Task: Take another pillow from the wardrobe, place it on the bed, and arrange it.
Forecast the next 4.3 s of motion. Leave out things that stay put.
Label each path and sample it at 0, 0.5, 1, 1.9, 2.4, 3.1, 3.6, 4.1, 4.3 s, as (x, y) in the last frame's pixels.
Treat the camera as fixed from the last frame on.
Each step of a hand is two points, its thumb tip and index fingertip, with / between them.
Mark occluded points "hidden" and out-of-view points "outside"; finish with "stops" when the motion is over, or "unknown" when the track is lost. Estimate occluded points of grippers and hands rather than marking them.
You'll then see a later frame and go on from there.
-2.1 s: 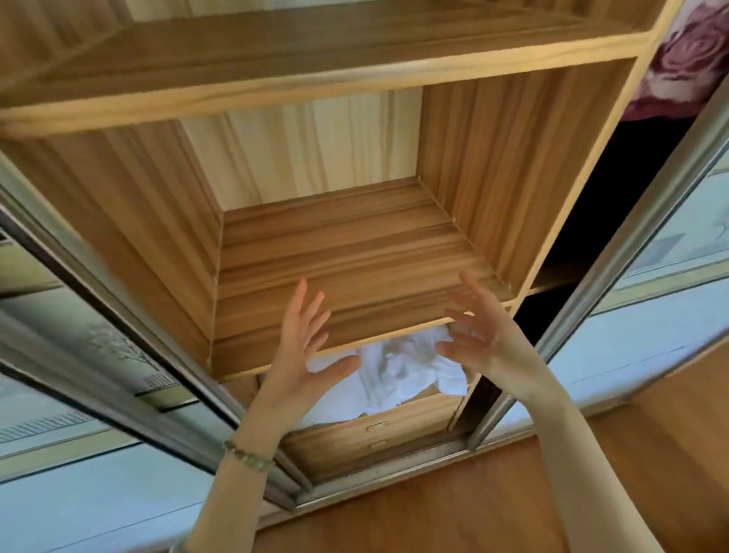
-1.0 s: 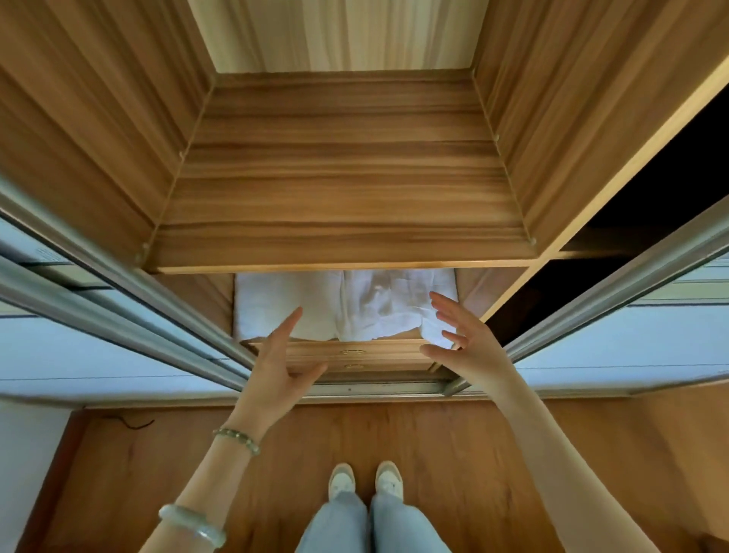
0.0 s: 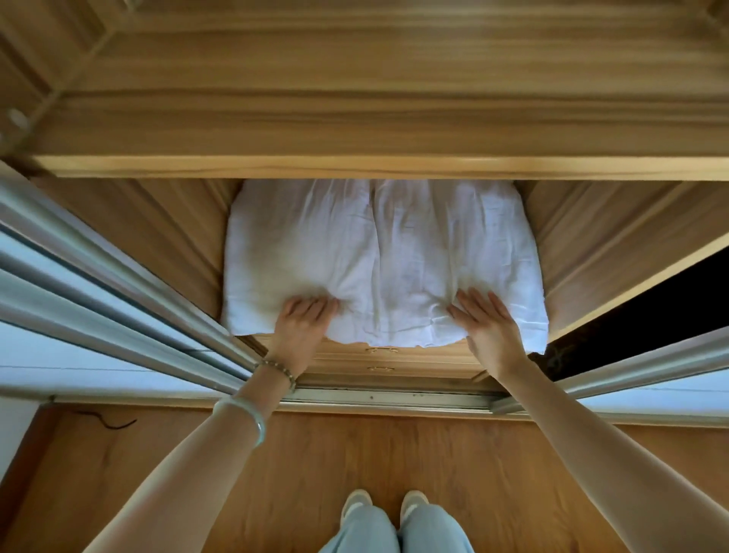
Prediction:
white pillow: (382, 257) (390, 313) (388, 342) (399, 354) (381, 365) (190, 482) (275, 430) hidden hidden
left hand: (318, 320)/(331, 311) (310, 403)/(336, 382) (297, 440)/(244, 410) (300, 380)/(296, 388) (276, 405)/(274, 416) outside outside unknown
right hand: (483, 341)/(456, 310) (511, 413)/(482, 381) (485, 471)/(457, 433) (308, 247)/(331, 218) (305, 263)/(319, 242) (288, 322)/(303, 258) unknown

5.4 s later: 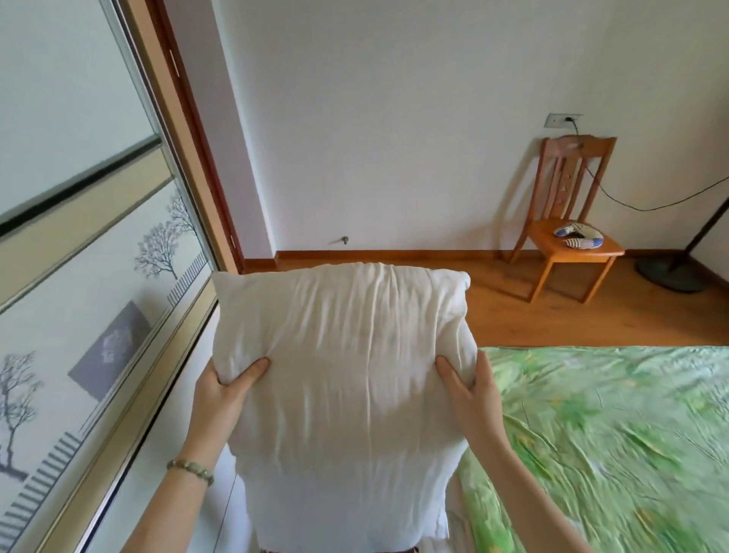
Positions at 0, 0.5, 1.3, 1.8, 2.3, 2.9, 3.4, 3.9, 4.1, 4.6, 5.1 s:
white pillow: (347, 428) (359, 279) (429, 190) (477, 167) (533, 168) (654, 176) outside outside outside outside outside
left hand: (265, 362)/(247, 348) (318, 232)/(310, 220) (409, 165)/(403, 161) (472, 140)/(471, 141) (545, 142)/(549, 139) (662, 149)/(666, 149) outside outside outside outside outside
right hand: (438, 360)/(454, 368) (432, 250)/(442, 259) (482, 176)/(487, 180) (526, 163)/(531, 164) (582, 165)/(589, 167) (724, 175)/(728, 179) outside outside outside outside outside

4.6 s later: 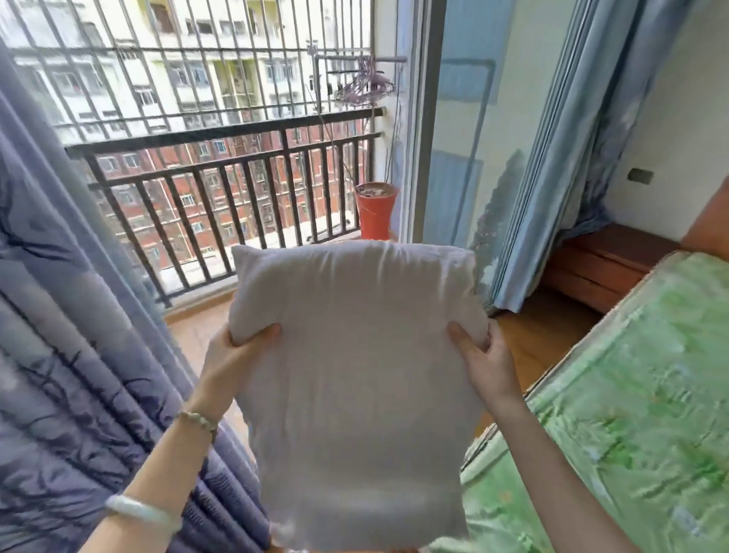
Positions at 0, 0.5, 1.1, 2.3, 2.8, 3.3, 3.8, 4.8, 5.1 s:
white pillow: (359, 405) (386, 290) (474, 253) (619, 191) (670, 189) outside outside outside outside
left hand: (279, 329)/(268, 322) (352, 222)/(349, 218) (456, 203)/(454, 201) (606, 163)/(603, 161) (663, 161)/(661, 158) outside outside outside outside
right hand: (450, 324)/(458, 319) (466, 252)/(476, 250) (552, 230)/(564, 234) (687, 179)/(695, 181) outside outside outside outside outside

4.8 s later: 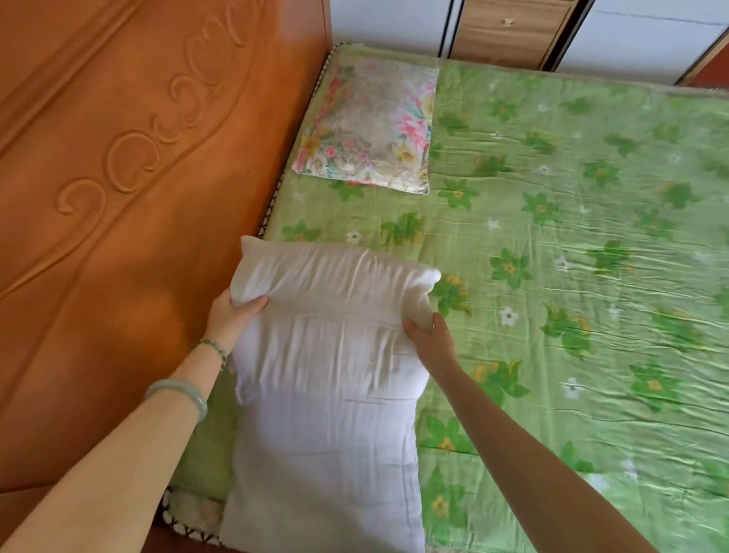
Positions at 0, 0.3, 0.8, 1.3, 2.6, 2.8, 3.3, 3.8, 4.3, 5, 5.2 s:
white pillow: (328, 399) (324, 351) (336, 300) (341, 286) (336, 320) stops
left hand: (269, 299)/(258, 285) (276, 267)/(269, 256) (285, 213)/(283, 228) (300, 205)/(292, 209) (326, 300)/(322, 279) (328, 302)/(323, 281) (319, 374)/(316, 353) (311, 434)/(313, 403) (251, 454)/(286, 424) (295, 417)/(296, 390) (261, 425)/(256, 397)
right hand: (406, 320)/(419, 326) (395, 290)/(406, 293) (400, 261)/(408, 261) (416, 222)/(415, 224) (348, 291)/(356, 271) (348, 297)/(356, 275) (339, 367)/(345, 344) (325, 429)/(332, 402) (357, 473)/(336, 427) (298, 417)/(303, 392) (342, 425)/(350, 400)

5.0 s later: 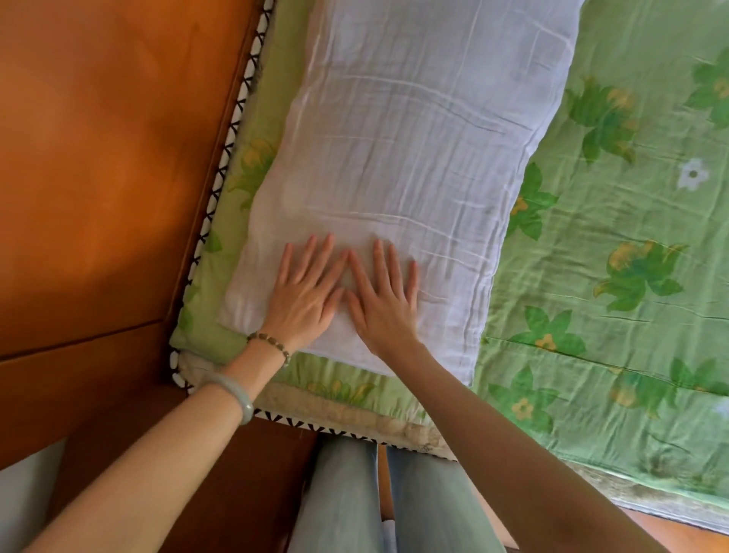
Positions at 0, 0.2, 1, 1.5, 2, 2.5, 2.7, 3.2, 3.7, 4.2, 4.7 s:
white pillow: (404, 154) (404, 154) (404, 154) (404, 154) (404, 154) (408, 141) (410, 133) (404, 140) (391, 146) (395, 153) (388, 162)
left hand: (343, 288)/(345, 251) (293, 291)/(284, 253) (329, 186)/(319, 148) (407, 79)/(402, 34) outside outside outside outside outside/(305, 2) (299, 14)/(298, 53) (294, 130)/(291, 158)
right hand: (349, 290)/(357, 255) (407, 305)/(420, 272) (466, 229)/(481, 198) (441, 100)/(450, 63) outside (573, 2)/(579, 7) outside (578, 9)/(554, 51) (552, 54)/(540, 77) (554, 86)/(550, 112) (496, 179)/(481, 201)

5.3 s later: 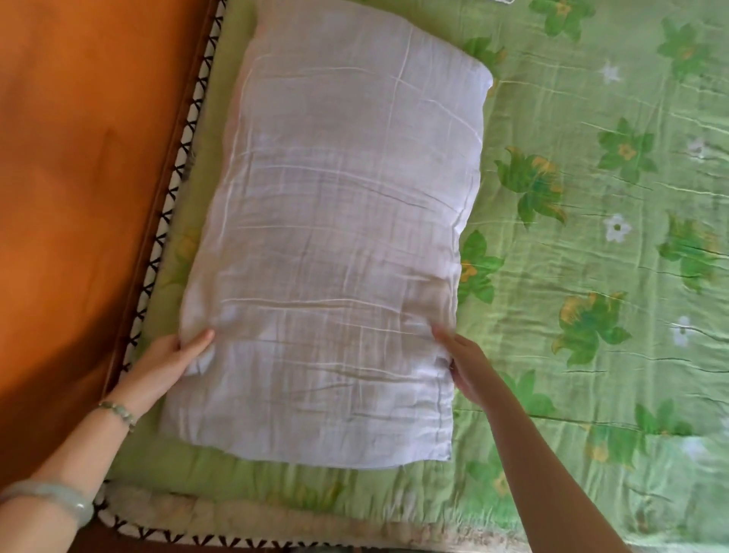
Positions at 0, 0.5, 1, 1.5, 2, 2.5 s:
left hand: (214, 330)/(221, 345) (208, 399)/(202, 385) (223, 411)/(173, 357) (226, 404)/(210, 363) (275, 356)/(260, 314) (207, 432)/(196, 388)
right hand: (428, 330)/(418, 334) (399, 415)/(405, 398) (405, 423)/(443, 374) (411, 421)/(425, 382) (361, 369)/(365, 331) (443, 402)/(432, 354)

